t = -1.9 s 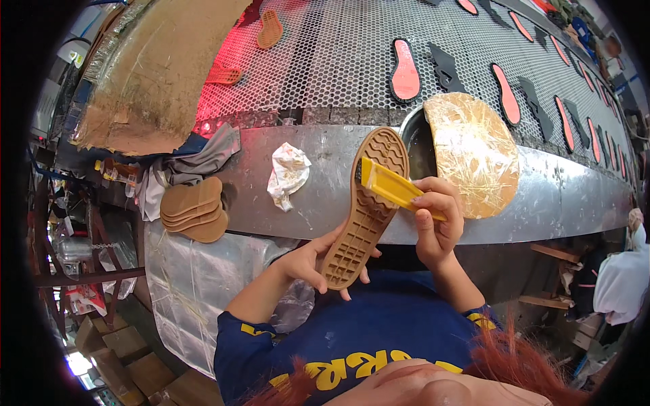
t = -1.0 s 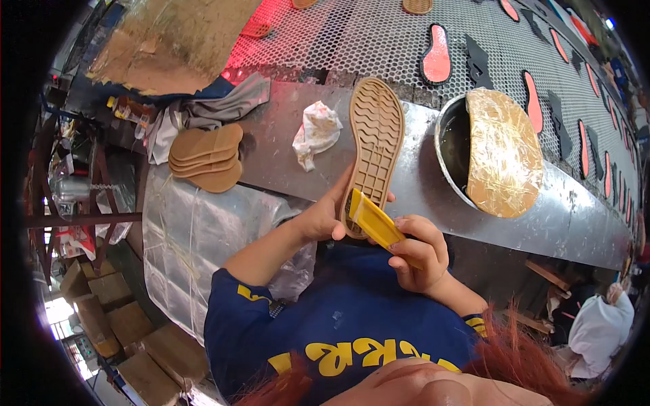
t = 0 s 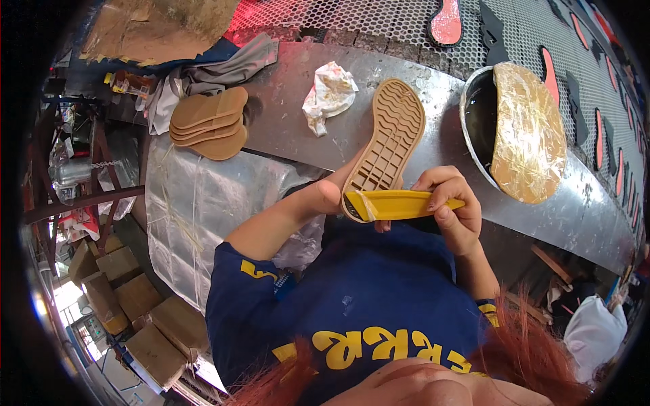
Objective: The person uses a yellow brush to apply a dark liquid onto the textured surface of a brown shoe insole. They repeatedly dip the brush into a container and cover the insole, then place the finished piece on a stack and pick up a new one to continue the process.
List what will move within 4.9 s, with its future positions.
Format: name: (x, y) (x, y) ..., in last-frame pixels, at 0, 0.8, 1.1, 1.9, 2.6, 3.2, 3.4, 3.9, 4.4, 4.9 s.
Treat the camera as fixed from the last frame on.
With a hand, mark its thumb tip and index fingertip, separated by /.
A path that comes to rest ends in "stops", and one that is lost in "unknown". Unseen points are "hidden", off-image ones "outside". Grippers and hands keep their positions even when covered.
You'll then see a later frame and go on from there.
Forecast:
yellow brush: (396, 205) (395, 200) (400, 200) (483, 138) (416, 169) (382, 161) (356, 165) (307, 177) (291, 184) (286, 190)
brown shoe sole: (386, 150) (397, 169) (398, 174) (337, 146) (322, 165) (325, 172) (326, 173) (332, 170) (346, 165) (347, 163)
left hand: (318, 188)/(397, 145) (321, 143)/(405, 197) (347, 146)/(406, 156) (385, 186)/(377, 129) (381, 172)/(364, 128) (383, 175)/(358, 128) (381, 169)/(356, 126) (384, 163)/(362, 123) (395, 175)/(387, 138) (385, 197)/(395, 157)
right hand: (436, 212)/(431, 206) (435, 197)/(432, 201) (447, 196)/(444, 201) (495, 153)/(495, 139) (423, 214)/(435, 187) (377, 209)/(390, 181) (354, 217)/(363, 186) (307, 235)/(304, 205) (295, 243)/(292, 215) (303, 249)/(295, 225)

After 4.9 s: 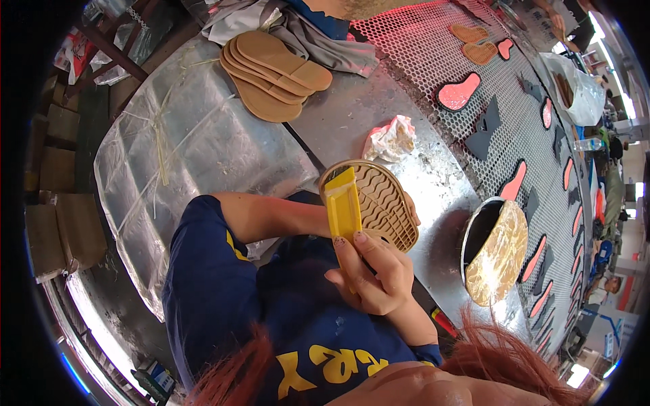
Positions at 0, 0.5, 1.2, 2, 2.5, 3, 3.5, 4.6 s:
yellow brush: (344, 208) (353, 212) (464, 193) (425, 228) (397, 262) (392, 264) (378, 262) (489, 303)
brown shoe sole: (372, 203) (375, 201) (403, 199) (406, 212) (413, 225) (400, 215) (399, 211) (535, 103)
left hand: (386, 247)/(412, 223) (382, 257)/(411, 238) (364, 220)/(419, 217) (361, 221)/(410, 236) (389, 227)/(424, 244) (406, 188)/(430, 217) (409, 187)/(431, 213) (468, 140)/(469, 143)
right hand: (327, 265)/(340, 245) (350, 267)/(362, 249) (464, 221)/(469, 214) (439, 251)/(439, 248) (412, 279)/(414, 277) (411, 274)/(412, 269) (402, 276)/(402, 269) (493, 322)/(499, 315)

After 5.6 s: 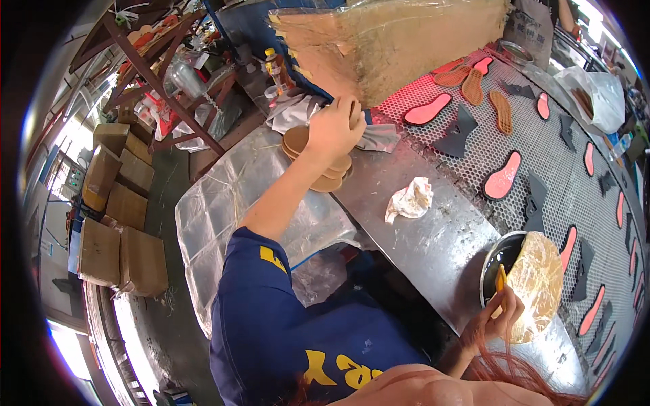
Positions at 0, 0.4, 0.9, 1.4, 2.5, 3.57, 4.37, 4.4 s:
yellow brush: (501, 281) (497, 279) (492, 277) (491, 283) (526, 282) (484, 282) (426, 290) (424, 290)
brown shoe sole: (343, 120) (350, 153) (331, 178) (456, 232) (462, 271) (458, 281) (452, 249) (451, 249)
left hand: (358, 118)/(352, 105) (364, 170)/(366, 154) (315, 175)/(314, 159) (409, 226)/(428, 228) (407, 305)/(448, 287) (392, 309)/(444, 299) (410, 243)/(452, 262) (411, 243)/(451, 262)
right hand: (502, 294)/(507, 286) (494, 292)/(496, 283) (491, 292)/(495, 284) (495, 293)/(499, 287) (516, 319)/(521, 304) (485, 316)/(490, 305) (425, 323)/(435, 311) (424, 323)/(434, 312)

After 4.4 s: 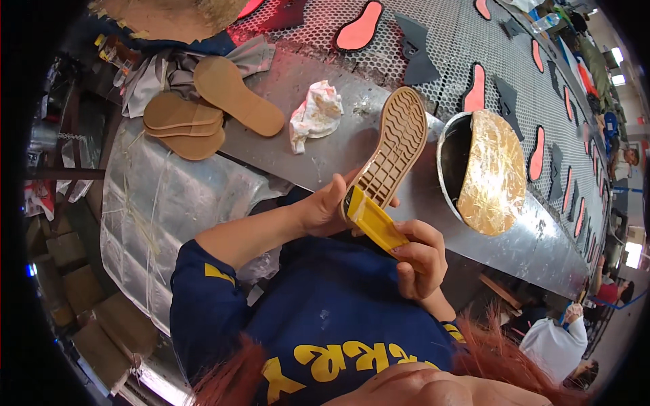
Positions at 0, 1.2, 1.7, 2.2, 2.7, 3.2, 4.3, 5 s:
yellow brush: (376, 223) (443, 187) (463, 181) (480, 175) (456, 202) (409, 204) (356, 253) (392, 199)
brown shoe sole: (388, 159) (400, 169) (371, 202) (506, 252) (509, 277) (479, 266) (380, 227) (432, 213)
left hand: (332, 174)/(392, 169) (348, 160)/(383, 173) (330, 181)/(334, 124) (361, 180)/(383, 133) (386, 224)/(408, 169) (376, 193)/(376, 133) (368, 190)/(391, 155) (358, 136)/(409, 152)
right hand: (395, 264)/(400, 244) (485, 200)/(478, 193) (435, 183)/(441, 172) (491, 199)/(489, 192) (447, 256)/(462, 221) (394, 268)/(415, 236) (376, 313)/(392, 285) (409, 228)/(412, 225)

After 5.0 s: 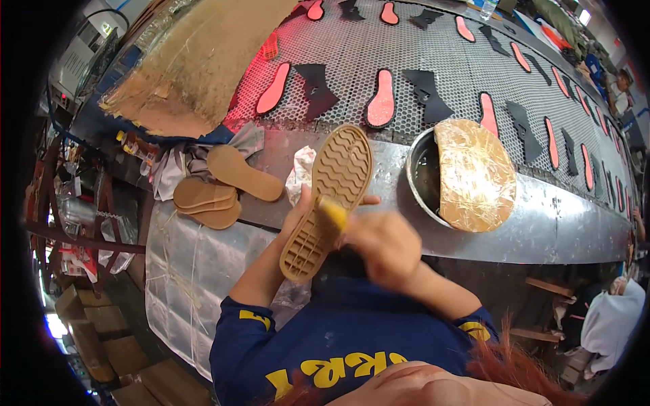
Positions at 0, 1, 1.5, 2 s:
yellow brush: (334, 214) (433, 216) (447, 201) (453, 190)
brown shoe sole: (327, 203) (420, 36) stops
left hand: (302, 178)/(360, 179) (289, 50)/(298, 54) (289, 186)/(271, 168) (263, 214)/(232, 195)
right hand: (362, 236)/(356, 229) (457, 238)/(464, 230) (461, 220)/(467, 213) (457, 211)/(461, 199)

